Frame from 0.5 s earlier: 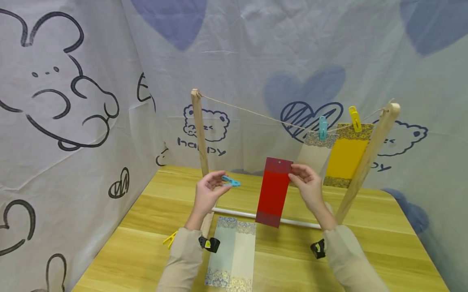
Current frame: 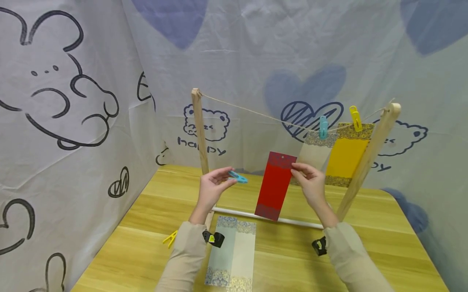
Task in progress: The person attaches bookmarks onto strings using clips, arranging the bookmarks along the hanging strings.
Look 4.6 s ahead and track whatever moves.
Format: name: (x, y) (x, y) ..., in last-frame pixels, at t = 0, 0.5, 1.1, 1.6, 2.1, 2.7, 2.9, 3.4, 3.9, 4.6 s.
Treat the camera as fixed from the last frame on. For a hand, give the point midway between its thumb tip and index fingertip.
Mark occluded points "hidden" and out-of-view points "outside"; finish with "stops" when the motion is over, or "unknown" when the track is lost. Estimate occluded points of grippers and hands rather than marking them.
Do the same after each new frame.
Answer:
red bookmark: (276, 186) (277, 185) (277, 181) (279, 177) (279, 172) (281, 166) (282, 166) (282, 164) (285, 162) (286, 161)
light blue clip: (238, 177) (241, 167) (246, 161) (251, 155) (256, 146) (266, 131) (269, 127) (279, 115) (284, 114) (288, 115)
left hand: (232, 173) (233, 163) (238, 158) (244, 154) (249, 145) (258, 131) (260, 126) (272, 114) (278, 111) (283, 112)
right hand: (288, 166) (288, 166) (289, 162) (291, 158) (292, 153) (295, 147) (296, 147) (296, 145) (298, 145) (299, 144)

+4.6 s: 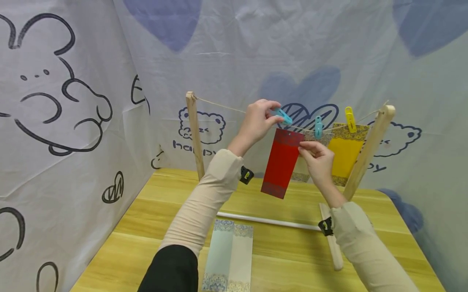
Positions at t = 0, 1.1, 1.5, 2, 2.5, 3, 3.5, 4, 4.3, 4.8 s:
light blue clip: (284, 117) (287, 118) (286, 121) (287, 123) (289, 125) (288, 126) (288, 126) (287, 129) stops
left hand: (279, 115) (281, 114) (281, 115) (282, 117) (284, 118) (285, 120) (287, 120) (287, 121) (288, 122) (282, 120)
right hand: (295, 145) (295, 146) (295, 146) (295, 146) (297, 142) (296, 141) (296, 141) (295, 149) (296, 153) (297, 159)

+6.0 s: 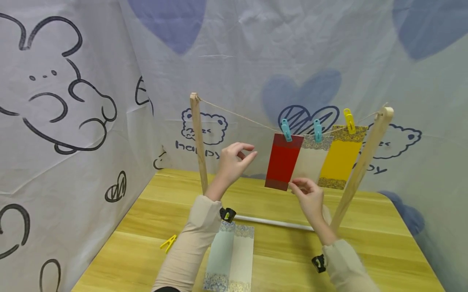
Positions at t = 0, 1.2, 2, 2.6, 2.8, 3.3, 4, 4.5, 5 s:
left hand: (253, 151) (218, 191) (199, 210) (186, 224) (185, 227) (184, 231) stops
right hand: (287, 180) (264, 209) (250, 226) (247, 233) (247, 234) (247, 237) (250, 240) (251, 234) (251, 234)

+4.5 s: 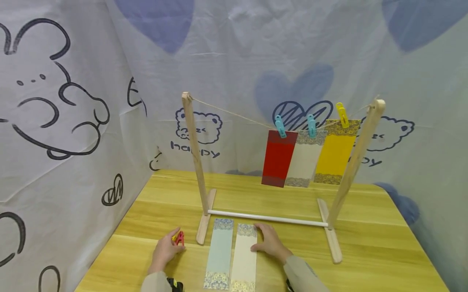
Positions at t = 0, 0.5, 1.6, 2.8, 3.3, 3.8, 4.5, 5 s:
cream bookmark with patterned ends: (244, 259) (245, 258) (246, 261) (247, 257) (246, 254) (248, 248) (251, 230) (252, 216)
red clip: (180, 238) (180, 239) (180, 236) (179, 226) (183, 226) (188, 223) (189, 217) (190, 212)
left hand: (183, 233) (184, 234) (186, 232) (180, 223) (186, 223) (187, 217) (188, 213) (188, 208)
right hand: (250, 231) (250, 231) (253, 238) (259, 224) (258, 222) (260, 213) (265, 197) (264, 191)

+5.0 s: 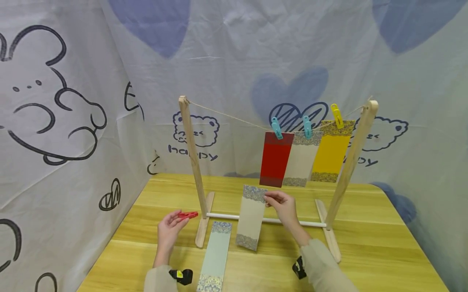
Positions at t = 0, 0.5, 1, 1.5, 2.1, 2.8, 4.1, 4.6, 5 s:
cream bookmark with patterned ends: (251, 217) (248, 208) (248, 200) (247, 192) (247, 184) (248, 174) (248, 163) (248, 161) (249, 159)
red clip: (188, 215) (191, 208) (192, 198) (195, 190) (199, 179) (209, 169) (222, 142) (227, 131) (235, 120)
left hand: (186, 211) (189, 203) (190, 194) (192, 187) (196, 178) (205, 167) (218, 141) (222, 130) (228, 118)
right hand: (262, 193) (261, 185) (260, 179) (260, 170) (259, 162) (260, 152) (261, 142) (261, 139) (262, 137)

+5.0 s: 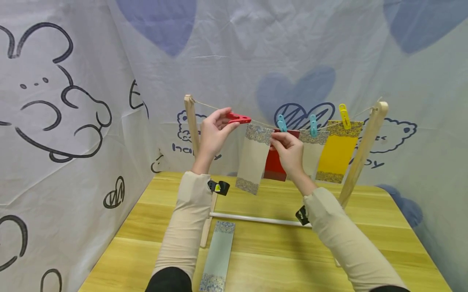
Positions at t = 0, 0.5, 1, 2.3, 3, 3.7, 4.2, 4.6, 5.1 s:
red clip: (240, 119) (243, 112) (250, 109) (254, 116) (256, 120) (256, 122) (254, 124) stops
left hand: (233, 117) (238, 111) (247, 108) (251, 113) (253, 117) (255, 119) (254, 120) (255, 120) (252, 117)
right hand: (267, 137) (266, 138) (266, 136) (267, 137) (268, 135) (268, 135) (265, 142) (266, 148) (265, 157)

